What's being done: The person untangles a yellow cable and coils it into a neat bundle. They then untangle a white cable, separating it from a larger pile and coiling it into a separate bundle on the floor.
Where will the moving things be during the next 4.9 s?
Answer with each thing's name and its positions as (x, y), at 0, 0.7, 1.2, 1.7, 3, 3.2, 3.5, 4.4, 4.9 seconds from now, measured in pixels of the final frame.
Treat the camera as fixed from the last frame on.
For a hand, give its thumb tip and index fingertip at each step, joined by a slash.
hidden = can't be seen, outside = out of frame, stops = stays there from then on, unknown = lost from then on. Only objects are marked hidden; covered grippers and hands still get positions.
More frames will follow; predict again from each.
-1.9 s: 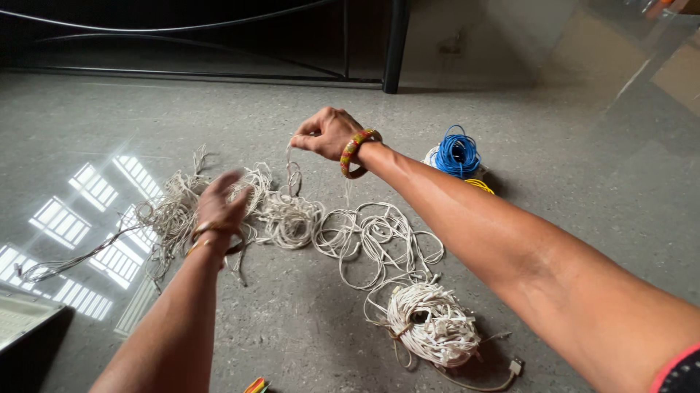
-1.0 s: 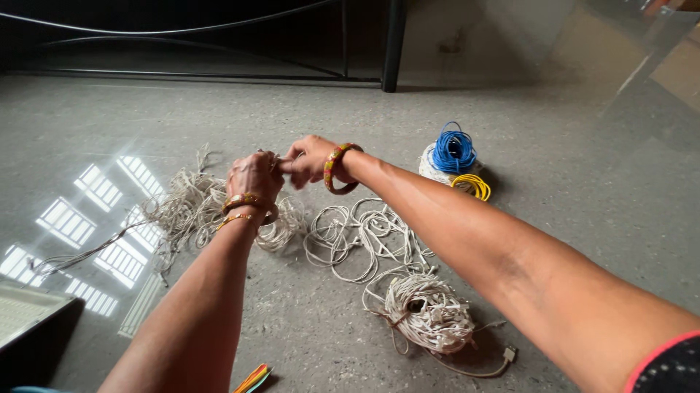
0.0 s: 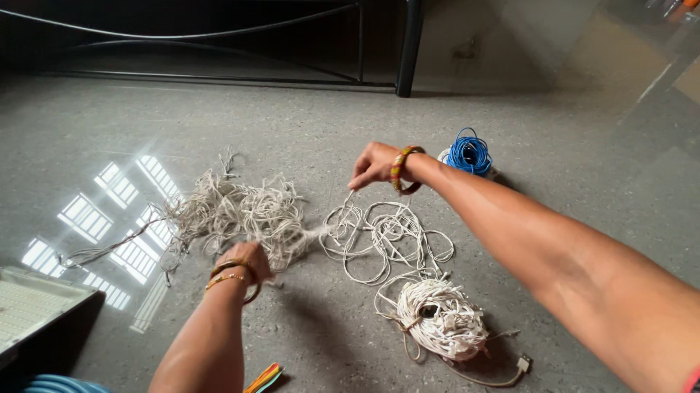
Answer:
loose white cable: (381, 235) (375, 233) (374, 235) (377, 240) (379, 241) (373, 240) (372, 247) (368, 237) (364, 246)
tangled pile of white cables: (232, 215) (222, 217) (220, 218) (235, 219) (229, 213) (227, 223) (242, 224) (263, 220) (273, 227)
left hand: (277, 274)/(263, 254) (315, 181)/(310, 180) (274, 159)/(302, 175) (245, 201)/(259, 212) (299, 200)/(295, 199) (296, 215)/(290, 215) (268, 247)/(267, 211) (181, 223)/(176, 224) (288, 213)/(274, 179)
right hand: (352, 181)/(356, 180) (335, 186)/(335, 192) (300, 162)/(293, 148) (357, 156)/(367, 165) (310, 214)/(323, 212) (319, 209)/(339, 211) (352, 224)/(366, 217) (335, 196)/(345, 195) (342, 236)/(351, 230)

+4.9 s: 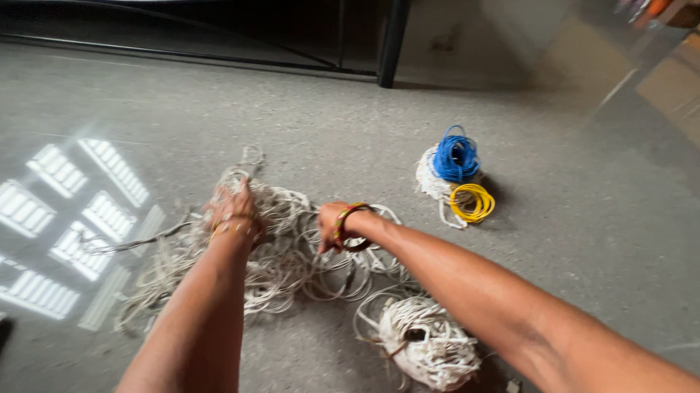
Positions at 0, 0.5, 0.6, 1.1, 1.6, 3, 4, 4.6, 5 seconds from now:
loose white cable: (348, 264) (343, 256) (341, 253) (345, 253) (348, 252) (374, 226) (377, 227) (372, 222) (340, 241)
tangled pile of white cables: (241, 242) (207, 173) (153, 147) (168, 197) (145, 98) (200, 155) (224, 141) (195, 162) (177, 162)
left hand: (259, 225)/(243, 183) (181, 162)/(169, 170) (173, 169)/(156, 178) (255, 189)/(197, 187) (217, 164)/(192, 163) (178, 185)/(140, 177) (212, 174)/(195, 157) (271, 184)/(268, 209) (279, 199)/(269, 219)
right hand: (322, 252)/(334, 246) (294, 178)/(306, 183) (291, 168)/(302, 173) (293, 194)/(307, 195) (283, 174)/(293, 169) (254, 186)/(263, 191) (308, 194)/(317, 198) (310, 194)/(315, 196) (320, 189)/(327, 190)

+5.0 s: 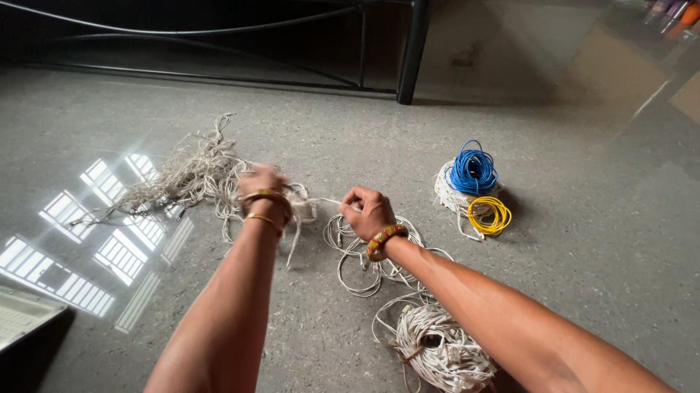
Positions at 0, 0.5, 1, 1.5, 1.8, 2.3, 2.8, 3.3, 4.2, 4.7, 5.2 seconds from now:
loose white cable: (361, 257) (366, 254) (370, 255) (374, 269) (368, 268) (380, 261) (385, 275) (382, 269) (384, 264) (391, 274) (395, 272)
tangled pile of white cables: (213, 178) (221, 191) (221, 191) (223, 203) (239, 209) (232, 211) (221, 209) (227, 213) (236, 223) (230, 213) (227, 212)
left hand: (303, 214)/(293, 233) (233, 253)/(219, 270) (344, 211)/(338, 215) (266, 143)/(275, 142) (200, 173)/(149, 153) (236, 273)/(225, 246) (317, 201)/(312, 217) (211, 151)/(233, 156) (214, 317)/(189, 272) (299, 223)/(298, 213) (313, 239)/(309, 239)
right hand: (344, 205)/(350, 207) (355, 195)/(361, 195) (352, 205)/(358, 208) (342, 206)/(341, 218) (346, 209)/(340, 214) (362, 180)/(357, 187) (333, 203)/(330, 210) (355, 217)/(356, 222) (391, 185)/(389, 191) (365, 178)/(359, 187) (379, 227)/(383, 237)

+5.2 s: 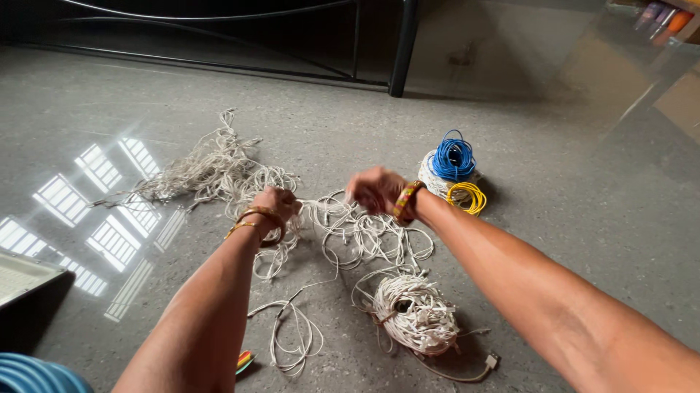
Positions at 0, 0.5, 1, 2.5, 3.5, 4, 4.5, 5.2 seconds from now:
loose white cable: (366, 231) (353, 239) (342, 248) (346, 244) (346, 244) (334, 234) (332, 236) (354, 233)
tangled pile of white cables: (224, 177) (223, 180) (223, 180) (226, 174) (218, 183) (222, 186) (208, 185) (219, 179)
left hand: (299, 206)/(295, 206) (271, 132)/(271, 140) (294, 169)/(307, 162) (265, 224)/(266, 230) (264, 188)/(266, 189) (263, 224)/(258, 231) (288, 193)/(291, 192) (288, 229)/(284, 228)
right hand: (349, 188)/(353, 196) (335, 224)/(339, 234) (316, 173)/(336, 165) (304, 223)/(310, 225) (303, 232)/(310, 241) (289, 144)/(296, 129) (211, 148)/(231, 155) (289, 137)/(284, 134)

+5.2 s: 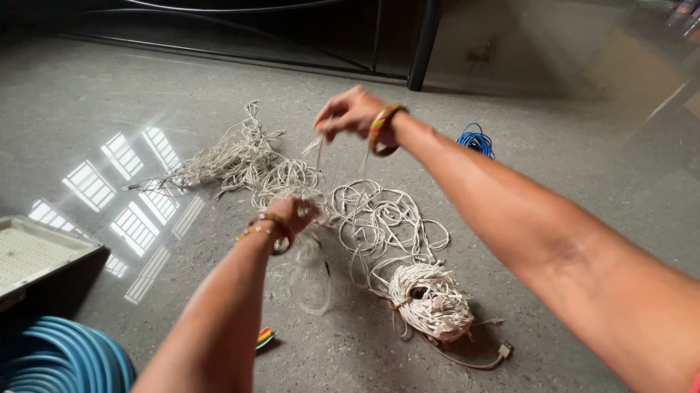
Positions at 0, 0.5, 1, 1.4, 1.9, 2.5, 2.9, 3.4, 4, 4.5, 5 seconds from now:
loose white cable: (383, 218) (389, 227) (382, 218) (393, 217) (405, 227) (383, 217) (388, 217) (395, 213) stops
tangled pile of white cables: (254, 166) (250, 177) (246, 168) (249, 176) (270, 192) (251, 178) (256, 179) (298, 147) (321, 206) (313, 200) (319, 213)
left hand: (316, 215)/(312, 215) (295, 176)/(290, 188) (289, 183)/(283, 186) (321, 154)/(318, 152) (314, 172)/(310, 164) (311, 162)/(311, 162) (322, 180)/(319, 164) (246, 68)/(248, 70) (315, 172)/(300, 156) (251, 144)/(262, 147) (338, 168)/(338, 177)
right hand: (324, 125)/(319, 122) (365, 142)/(372, 134) (296, 141)/(307, 157) (362, 99)/(359, 111) (317, 155)/(330, 162) (315, 137)/(322, 131) (324, 165)/(329, 160) (322, 61)/(327, 70) (341, 104)/(341, 101) (358, 84)/(357, 84) (365, 39)/(366, 44)

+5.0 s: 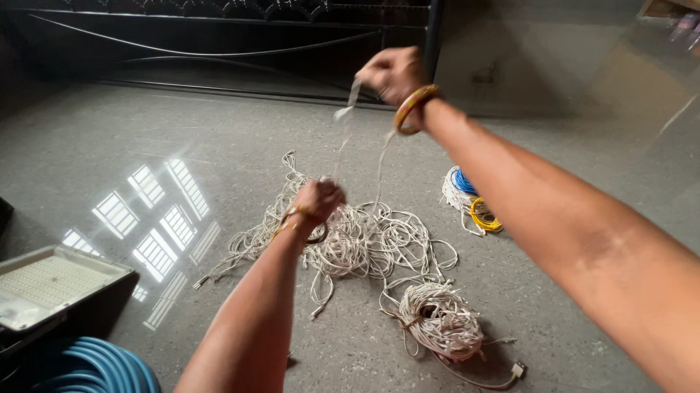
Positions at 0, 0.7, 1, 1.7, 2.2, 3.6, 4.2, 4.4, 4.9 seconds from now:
loose white cable: (399, 238) (403, 235) (400, 234) (406, 236) (403, 235) (393, 217) (390, 227) (384, 226) (381, 222)
tangled pile of white cables: (326, 235) (330, 229) (317, 220) (333, 231) (330, 227) (284, 159) (276, 204) (278, 201) (241, 112)
left hand: (343, 191)/(343, 200) (322, 190)/(317, 194) (301, 192)/(300, 200) (333, 201)/(325, 200) (341, 192)/(332, 186) (248, 160)/(240, 176) (307, 202)/(294, 198) (326, 206)/(327, 180) (268, 150)/(252, 146)
right hand: (363, 75)/(364, 80) (321, 157)/(334, 164) (371, 76)/(374, 88) (333, 159)/(340, 159) (334, 178)/(344, 183) (351, 129)/(358, 133) (343, 171)/(347, 167) (346, 175)/(348, 171) (314, 134)/(318, 139)

